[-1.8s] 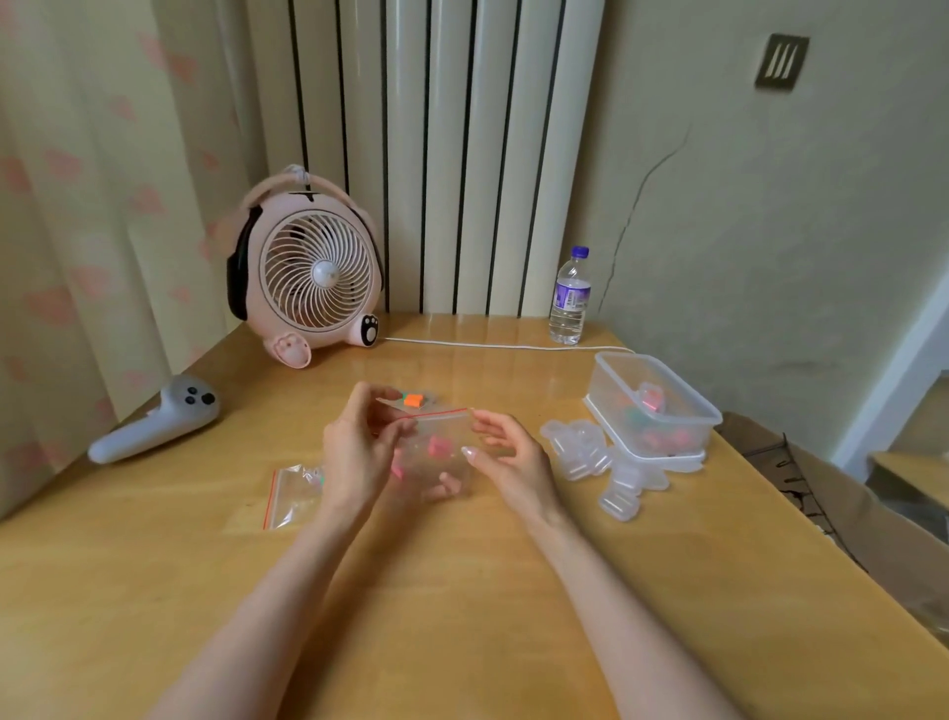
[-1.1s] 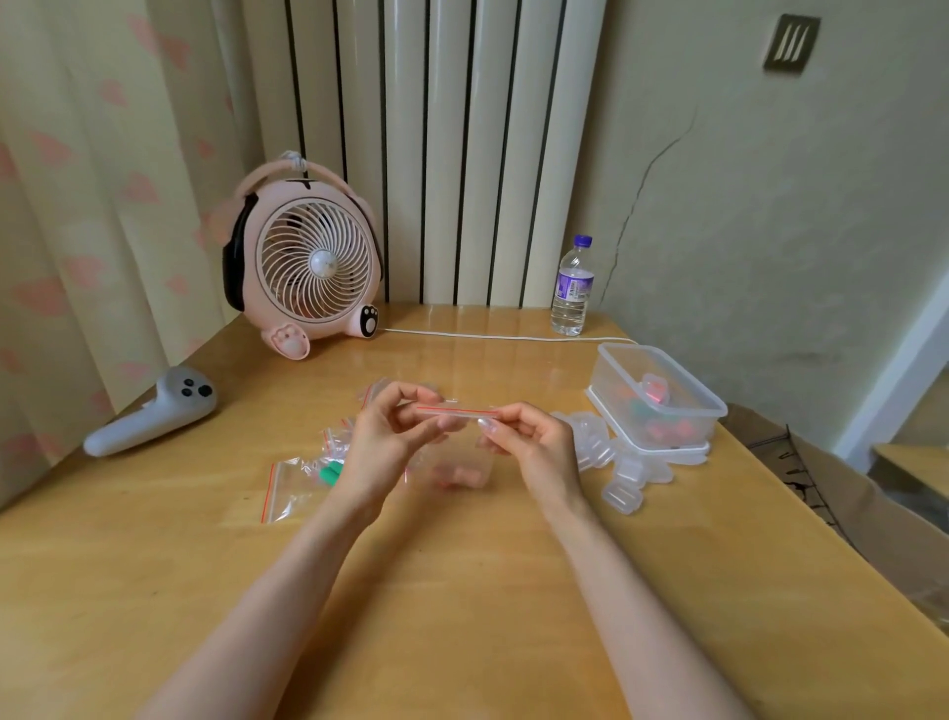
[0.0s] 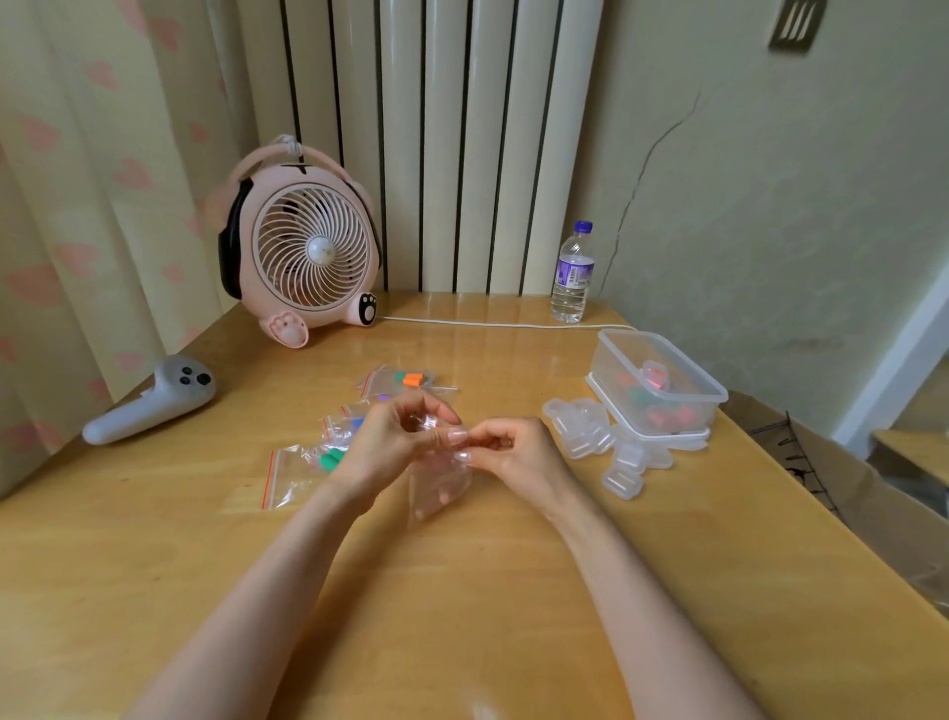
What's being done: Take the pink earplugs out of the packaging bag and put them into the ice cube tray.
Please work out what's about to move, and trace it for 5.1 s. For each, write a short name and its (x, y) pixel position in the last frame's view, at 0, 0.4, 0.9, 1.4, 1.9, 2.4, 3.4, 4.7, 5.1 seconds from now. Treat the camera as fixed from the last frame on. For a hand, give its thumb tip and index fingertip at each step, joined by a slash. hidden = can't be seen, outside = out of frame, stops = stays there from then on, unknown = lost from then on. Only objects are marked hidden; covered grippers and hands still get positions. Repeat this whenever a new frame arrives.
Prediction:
clear zip bag of pale pink earplugs: (440, 475) (466, 477) (465, 434) (502, 448) (518, 450) (511, 449) hidden hidden hidden
pair of pale pink earplugs: (439, 499) (469, 500) (485, 468) (536, 447) (515, 480) (508, 480) (504, 497) (502, 496) (507, 464)
small clear plastic case: hidden hidden hidden hidden hidden hidden (555, 443) (473, 439) (489, 458)
left hand: (465, 440)/(455, 430) (467, 447)/(463, 437) (446, 409)/(433, 420) (465, 431)/(464, 453) (457, 430)/(445, 457) (480, 471)/(489, 422) (460, 434)/(462, 421) (489, 462)/(450, 425) (501, 489)/(478, 442)
right hand: (454, 459)/(449, 447) (482, 458)/(453, 430) (485, 442)/(481, 417) (547, 452)/(534, 432) (556, 428)/(558, 434) (553, 423)/(555, 428) (547, 449)/(549, 421) (492, 503)/(486, 492) (503, 464)/(508, 444)

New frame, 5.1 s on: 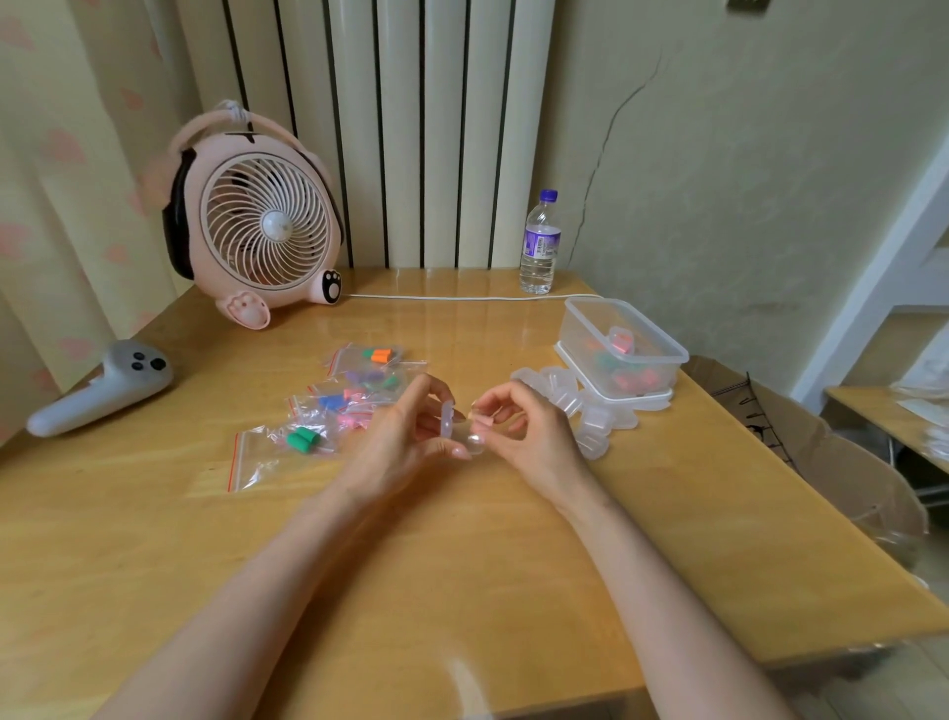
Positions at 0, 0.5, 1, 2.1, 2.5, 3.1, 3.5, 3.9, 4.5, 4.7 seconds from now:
clear zip bag of pale pink earplugs: hidden hidden hidden (492, 383) (560, 411) (916, 697) outside outside outside hidden
small clear plastic case: (458, 428) (462, 423) (480, 423) (628, 313) hidden hidden hidden hidden hidden hidden
left hand: (470, 457)/(446, 412) (479, 455)/(454, 410) (448, 406)/(434, 394) (485, 378)/(484, 387) (525, 409)/(542, 405) (784, 524)/(790, 543) outside outside (780, 531)/(781, 520) (632, 472)/(632, 463)
right hand: (472, 433)/(476, 413) (487, 398)/(488, 395) (484, 421)/(488, 395) (624, 320)/(639, 308) (601, 398)/(587, 377) (914, 638)/(892, 618) outside outside outside/(942, 487) (741, 438)/(726, 425)

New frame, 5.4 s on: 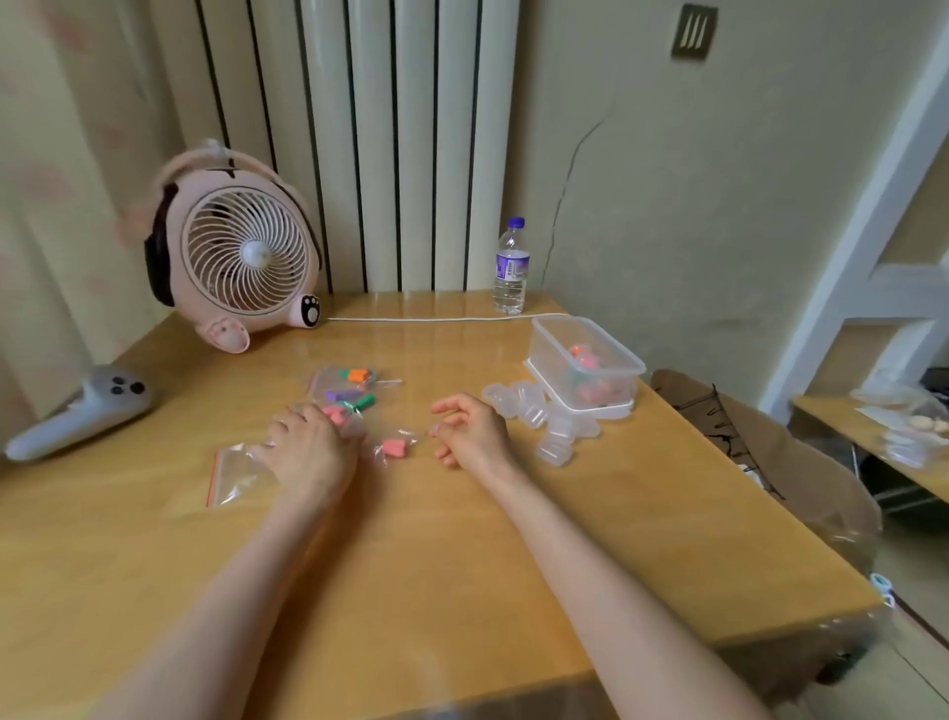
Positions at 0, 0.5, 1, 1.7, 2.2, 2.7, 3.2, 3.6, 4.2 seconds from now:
clear zip bag of bright pink earplugs: (393, 447) (415, 445) (411, 438) (398, 450) (400, 463) (429, 447) (413, 432) (431, 439) (458, 435)
pair of bright pink earplugs: (393, 447) (423, 466) (417, 458) (396, 465) (400, 484) (429, 470) (438, 437) (453, 425) (446, 424)
left hand: (349, 422)/(299, 414) (412, 414)/(410, 415) (413, 416)/(398, 429) (411, 422)/(387, 425) (422, 430)/(386, 443) (416, 413)/(408, 421) (375, 412)/(370, 432) (387, 420)/(381, 432) (437, 416)/(434, 396)
right hand: (437, 428)/(432, 415) (422, 411)/(422, 412) (426, 421)/(418, 390) (421, 432)/(422, 421) (431, 419)/(437, 419) (429, 406)/(432, 396) (461, 427)/(452, 418) (461, 415)/(454, 403) (452, 387)/(470, 396)

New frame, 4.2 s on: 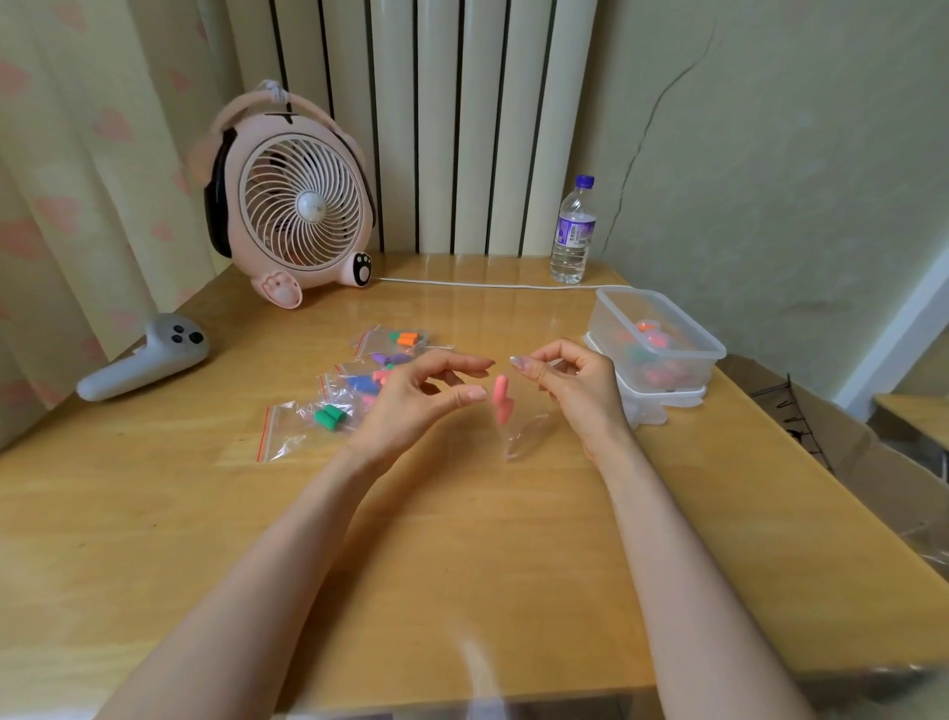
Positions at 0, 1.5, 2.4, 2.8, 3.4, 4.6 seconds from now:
clear zip bag of bright pink earplugs: (519, 416) (486, 412) (443, 364) stops
pair of bright pink earplugs: (501, 399) (480, 419) (472, 439) (472, 439) (472, 439) (469, 431)
small clear plastic case: hidden hidden hidden (566, 380) (486, 388) (436, 375)
left hand: (495, 391)/(490, 368) (468, 380)/(466, 379) (389, 370)/(362, 351) (432, 376)/(433, 371) (500, 416)/(488, 373) (458, 394)/(437, 347)
right hand: (510, 360)/(529, 371) (498, 380)/(504, 378) (563, 406)/(560, 379) (564, 394)/(558, 362) (488, 381)/(503, 380) (468, 445)/(459, 426)

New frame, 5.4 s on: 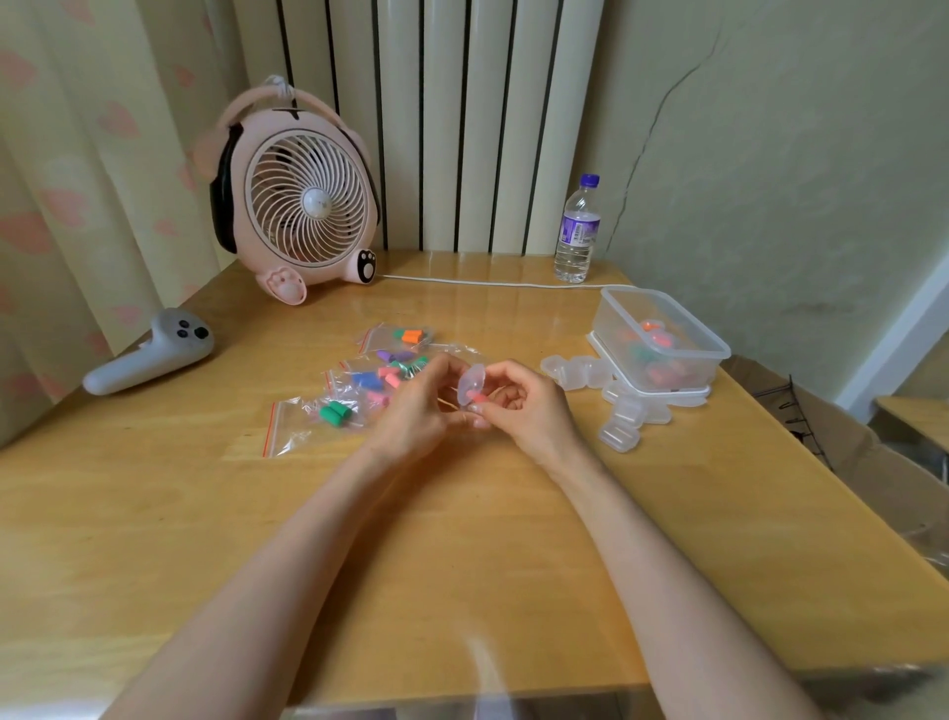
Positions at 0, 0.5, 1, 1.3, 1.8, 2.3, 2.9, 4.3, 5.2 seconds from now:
clear zip bag of bright pink earplugs: (458, 355) (458, 355) (458, 355) (458, 355) (458, 355) (458, 355) hidden outside outside
pair of bright pink earplugs: (477, 401) (481, 390) (478, 381) (479, 386) (481, 390) (493, 396) (531, 380) hidden hidden
small clear plastic case: (470, 386) (478, 386) (471, 372) (476, 380) (479, 387) (495, 392) (534, 378) hidden hidden
left hand: (487, 425)/(468, 388) (490, 417)/(478, 372) (484, 397)/(471, 359) (486, 403)/(484, 364) (485, 407)/(482, 372) (399, 378)/(411, 368) (459, 395)/(470, 373) (861, 576)/(861, 592) outside
right hand: (469, 408)/(471, 387) (481, 401)/(496, 371) (494, 379)/(501, 367) (492, 385)/(497, 378) (503, 379)/(487, 376) (493, 393)/(495, 381) (538, 375)/(543, 368) outside/(935, 660) outside

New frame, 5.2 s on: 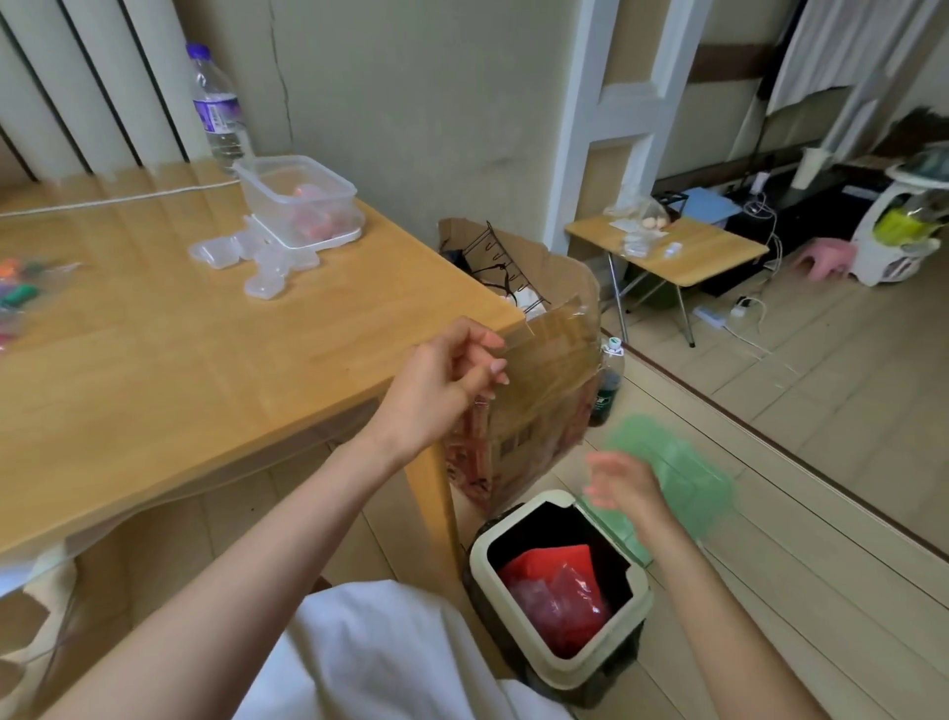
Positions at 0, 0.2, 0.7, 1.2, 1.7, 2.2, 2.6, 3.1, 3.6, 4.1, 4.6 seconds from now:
clear zip bag with pink earplugs: outside outside outside outside (0, 310) (14, 296) (81, 309) (72, 321) (59, 329) (50, 329) (79, 330)
left hand: (498, 360)/(500, 351) (446, 315)/(449, 305) (173, 276)/(162, 264) outside outside outside (14, 263)/outside (26, 281)/(1, 267) (46, 280)/(33, 264) (63, 285)/(50, 279) (37, 266)/(24, 275)
right hand: (594, 478)/(587, 464) (567, 331)/(558, 313) (280, 245)/(260, 236) (107, 273)/(84, 270) (99, 297)/(80, 299) (30, 293)/(33, 257) (69, 267)/(70, 267) (50, 268)/(44, 247) (69, 293)/(70, 279) (44, 270)/(56, 258) (60, 272)/(69, 273)

